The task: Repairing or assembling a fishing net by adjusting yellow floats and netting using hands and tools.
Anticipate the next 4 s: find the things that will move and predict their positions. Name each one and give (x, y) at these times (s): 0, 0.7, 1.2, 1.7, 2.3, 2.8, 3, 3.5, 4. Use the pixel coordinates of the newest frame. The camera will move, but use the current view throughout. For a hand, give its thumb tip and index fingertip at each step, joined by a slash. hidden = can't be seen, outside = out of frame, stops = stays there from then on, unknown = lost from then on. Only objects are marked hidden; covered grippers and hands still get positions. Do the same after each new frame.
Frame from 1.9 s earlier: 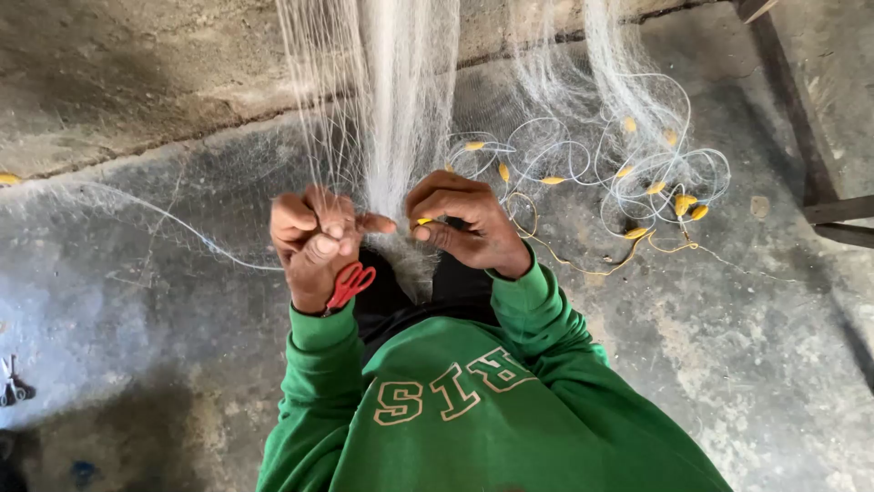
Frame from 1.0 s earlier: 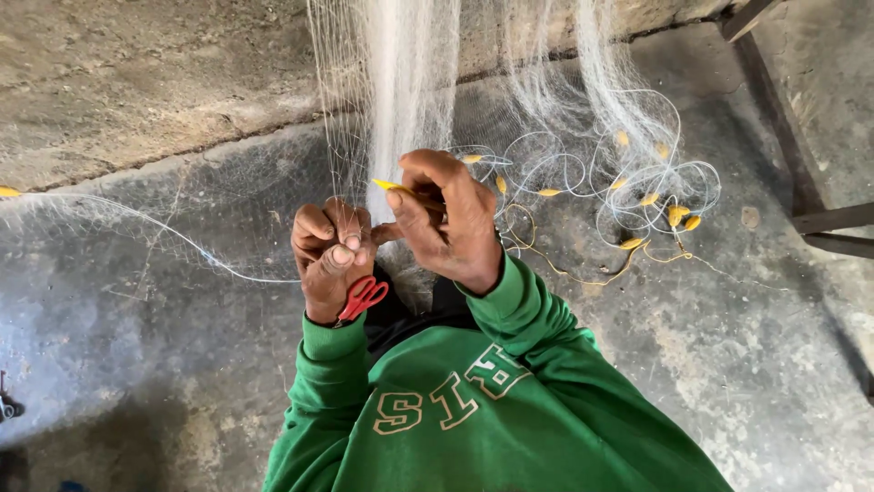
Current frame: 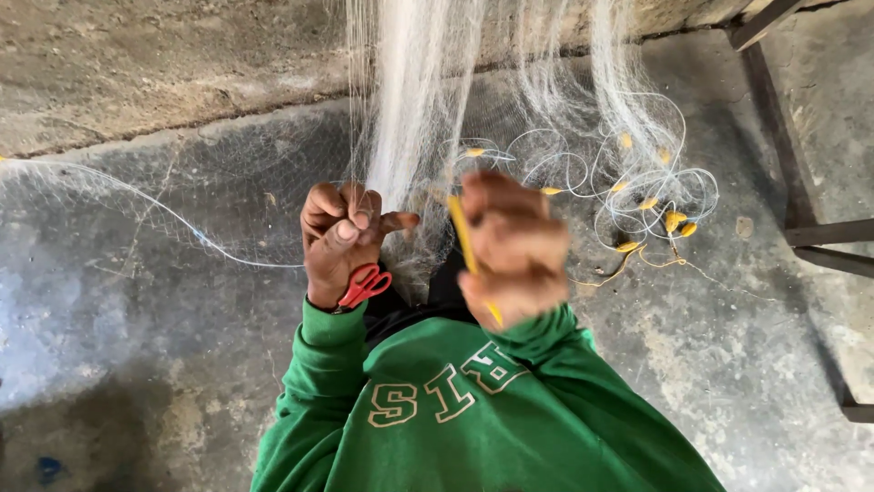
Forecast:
yellow netting needle: (471, 260) (373, 274) (378, 200) (374, 222) (382, 264) (391, 314) (386, 333) (417, 234) (376, 216)
left hand: (350, 228)/(338, 217) (351, 234)/(325, 184) (387, 252)/(339, 209) (341, 211)/(365, 207) (292, 213)/(314, 201) (329, 216)/(324, 212) (384, 210)/(343, 216) (318, 215)/(332, 205) (304, 189)/(349, 202)
right hand: (454, 275)/(457, 291) (388, 278)/(380, 281) (389, 201)/(389, 202) (369, 213)/(371, 217) (361, 356)/(350, 349) (380, 350)/(376, 355) (397, 330)/(373, 347) (407, 241)/(408, 235) (409, 210)/(379, 203)

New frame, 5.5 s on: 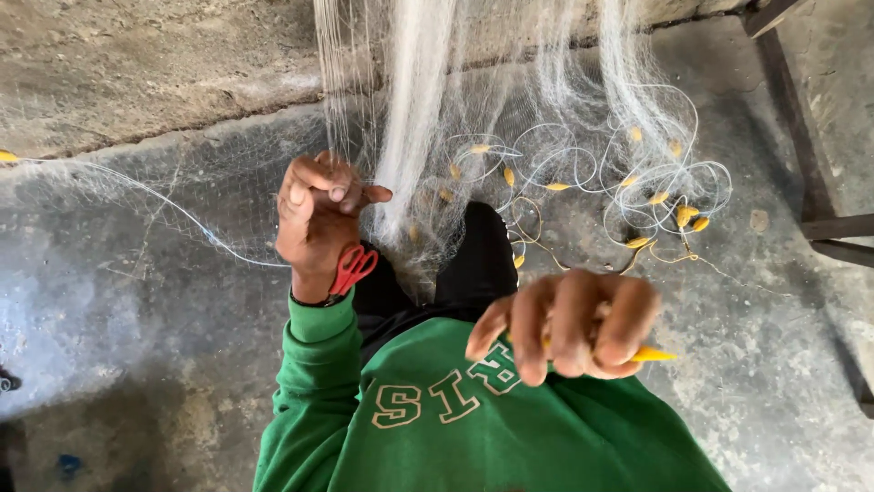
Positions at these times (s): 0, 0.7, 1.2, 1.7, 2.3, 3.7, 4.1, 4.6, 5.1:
yellow netting needle: (601, 348) (415, 237) (377, 211) (370, 220) (367, 238) (338, 252) (372, 341) (407, 323) (401, 264)
white fishing net with yellow floats: (414, 109) (405, 115) (404, 117) (403, 121) (401, 122) (393, 124) (384, 127) (392, 129) (397, 144)
left hand: (307, 191)/(327, 192) (262, 245)/(295, 215) (271, 266)/(294, 229) (256, 268)/(285, 232) (320, 241)/(310, 235) (344, 246)/(309, 249) (331, 249)/(303, 249) (324, 238)/(293, 237) (315, 240)/(280, 235)
right hand: (621, 359)/(610, 365) (428, 237)/(413, 236) (389, 212)/(391, 209) (385, 217)/(388, 223) (378, 237)/(385, 235) (349, 248)/(336, 236) (359, 364)/(361, 380) (404, 327)/(393, 322) (397, 280)/(396, 279)

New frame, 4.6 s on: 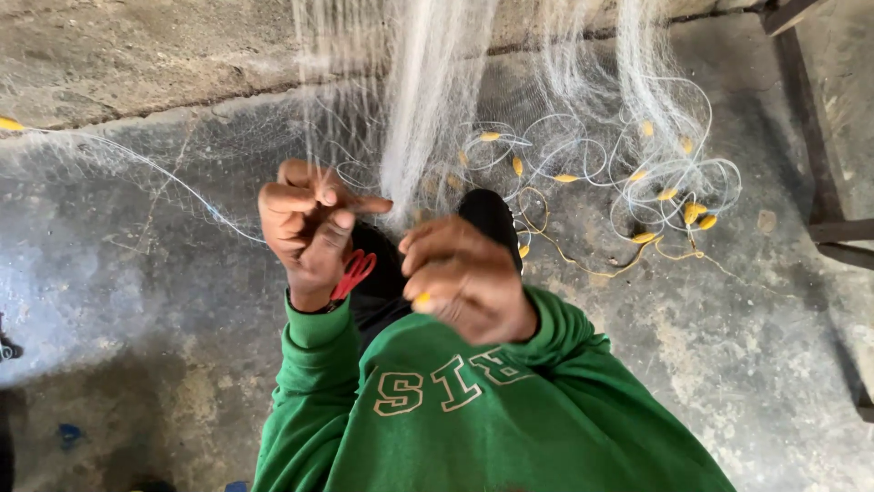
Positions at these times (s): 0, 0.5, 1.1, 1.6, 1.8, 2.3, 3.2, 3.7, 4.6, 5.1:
yellow netting needle: (423, 298) (418, 241) (434, 255) (568, 308) (639, 386) (468, 452) (365, 202) (491, 230) (440, 188) (468, 215)
white fishing net with yellow floats: (415, 104) (420, 120) (440, 126) (423, 124) (431, 124) (427, 123) (419, 102) (417, 112) (412, 117) (406, 119)
left hand: (342, 212)/(311, 209) (333, 213)/(299, 206) (324, 244)/(293, 209) (323, 260)/(292, 222) (347, 256)/(325, 235) (355, 207)/(332, 221) (327, 205)/(350, 215) (343, 190)/(360, 198) (339, 180)/(335, 196) (326, 178)/(327, 200)
right hand: (420, 302)/(410, 297) (415, 255)/(413, 256) (437, 268)/(433, 264) (569, 311)/(568, 304) (691, 423)/(671, 431) (478, 457)/(452, 445) (380, 194)/(384, 201) (491, 220)/(463, 222) (431, 183)/(438, 191) (411, 225)/(412, 228)

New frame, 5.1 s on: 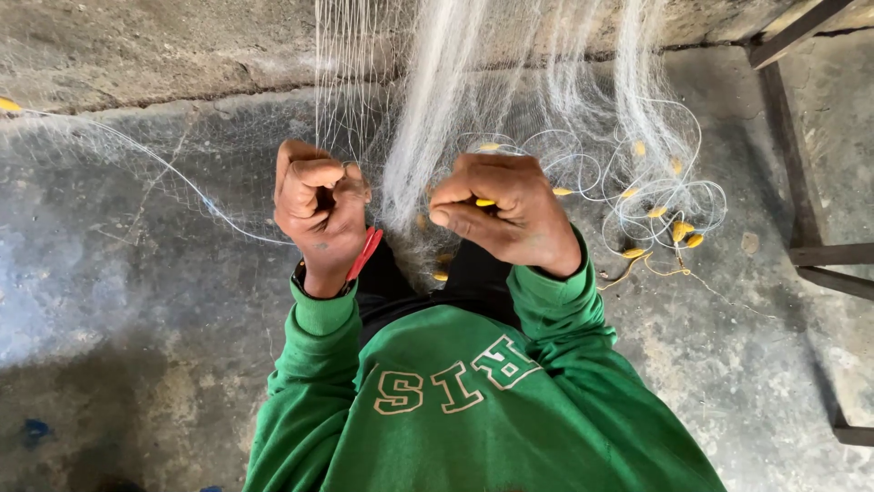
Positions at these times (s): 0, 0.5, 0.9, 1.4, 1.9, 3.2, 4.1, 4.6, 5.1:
yellow netting needle: (485, 202) (502, 196) (503, 202) (404, 207) (385, 190) (426, 217) (384, 201) (504, 234) (742, 463)
white fishing net with yellow floats: (426, 109) (433, 107) (432, 107) (432, 104) (432, 100) (439, 106) (429, 106) (436, 106) (449, 111)
left hand: (344, 162)/(343, 184) (378, 173)/(362, 190) (374, 168)/(356, 185) (381, 211)/(349, 179) (389, 225)/(356, 197) (355, 202)/(342, 180) (341, 202)/(338, 187) (388, 185)/(376, 186) (378, 149)/(352, 176)
right hand: (428, 210)/(430, 212) (439, 207)/(440, 208) (440, 213)/(432, 206) (414, 207)/(387, 202) (404, 184)/(402, 195) (439, 220)/(420, 213) (391, 195)/(398, 200) (510, 236)/(488, 233) outside

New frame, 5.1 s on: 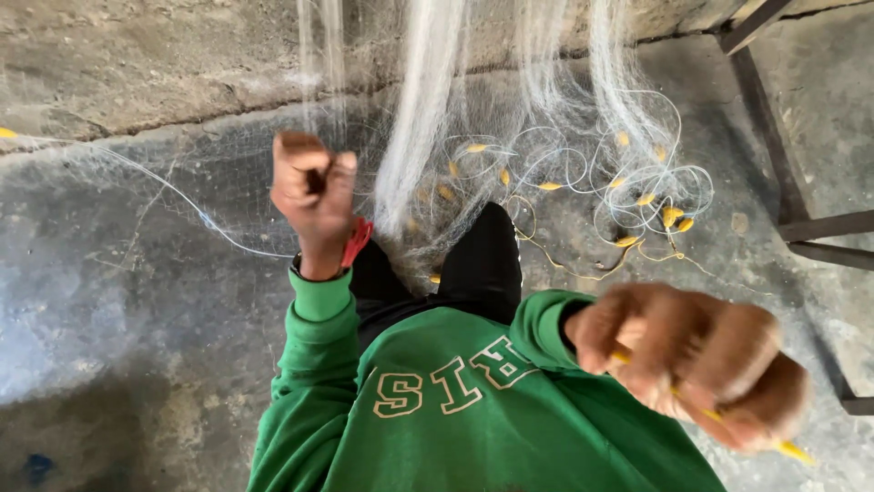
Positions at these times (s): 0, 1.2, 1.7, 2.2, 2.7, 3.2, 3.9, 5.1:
yellow netting needle: (703, 407) (462, 187) (510, 165) (399, 178) (439, 139) (485, 148) (524, 110) (429, 222)
white fishing net with yellow floats: (417, 109) (407, 115) (424, 114) (430, 112) (405, 126) (405, 126) (412, 119) (426, 78)
left hand: (352, 151)/(328, 178) (288, 202)/(278, 184) (307, 198)/(302, 181) (379, 200)/(390, 195) (272, 180)/(300, 179) (267, 173)/(283, 160) (249, 180)/(274, 187) (229, 168)/(245, 155)
right hand: (745, 430)/(727, 441) (473, 181)/(460, 179) (528, 156)/(516, 153) (409, 177)/(399, 179) (446, 132)/(440, 137) (507, 128)/(487, 132) (512, 127)/(508, 124) (413, 210)/(410, 199)

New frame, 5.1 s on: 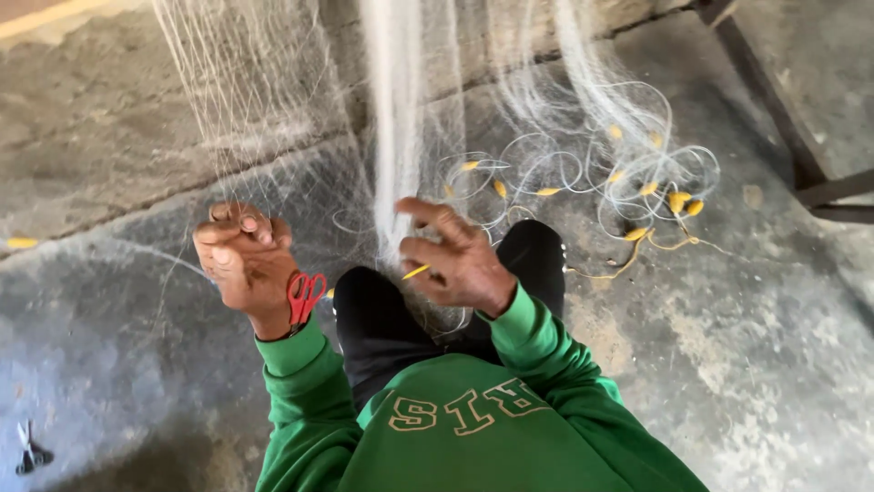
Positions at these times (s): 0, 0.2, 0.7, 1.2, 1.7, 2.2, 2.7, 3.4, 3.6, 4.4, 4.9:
yellow netting needle: (418, 271) (383, 284) (338, 293) (414, 200) (387, 252) (402, 218) (349, 295) (387, 197) (360, 194) (501, 201) (483, 207)
white fishing net with yellow floats: (395, 128) (404, 118) (410, 129) (417, 124) (418, 119) (413, 123) (412, 125) (403, 111) (404, 111) (417, 117) (406, 127)
left hand: (219, 251)/(233, 235) (257, 224)/(260, 214) (282, 227)/(262, 225) (209, 247)/(201, 266) (209, 217)/(188, 230) (219, 217)/(209, 217) (319, 223)/(297, 190) (276, 235)/(293, 235) (283, 233)/(299, 239) (248, 202)/(271, 198) (325, 213)/(296, 191)
right hand: (400, 262)/(395, 251) (374, 276)/(368, 264) (345, 284)/(306, 263) (407, 182)/(402, 147) (372, 267)/(367, 255) (377, 228)/(371, 214) (350, 297)/(335, 276) (356, 191)/(356, 147) (353, 210)/(347, 192) (459, 211)/(472, 220) (440, 216)/(454, 223)

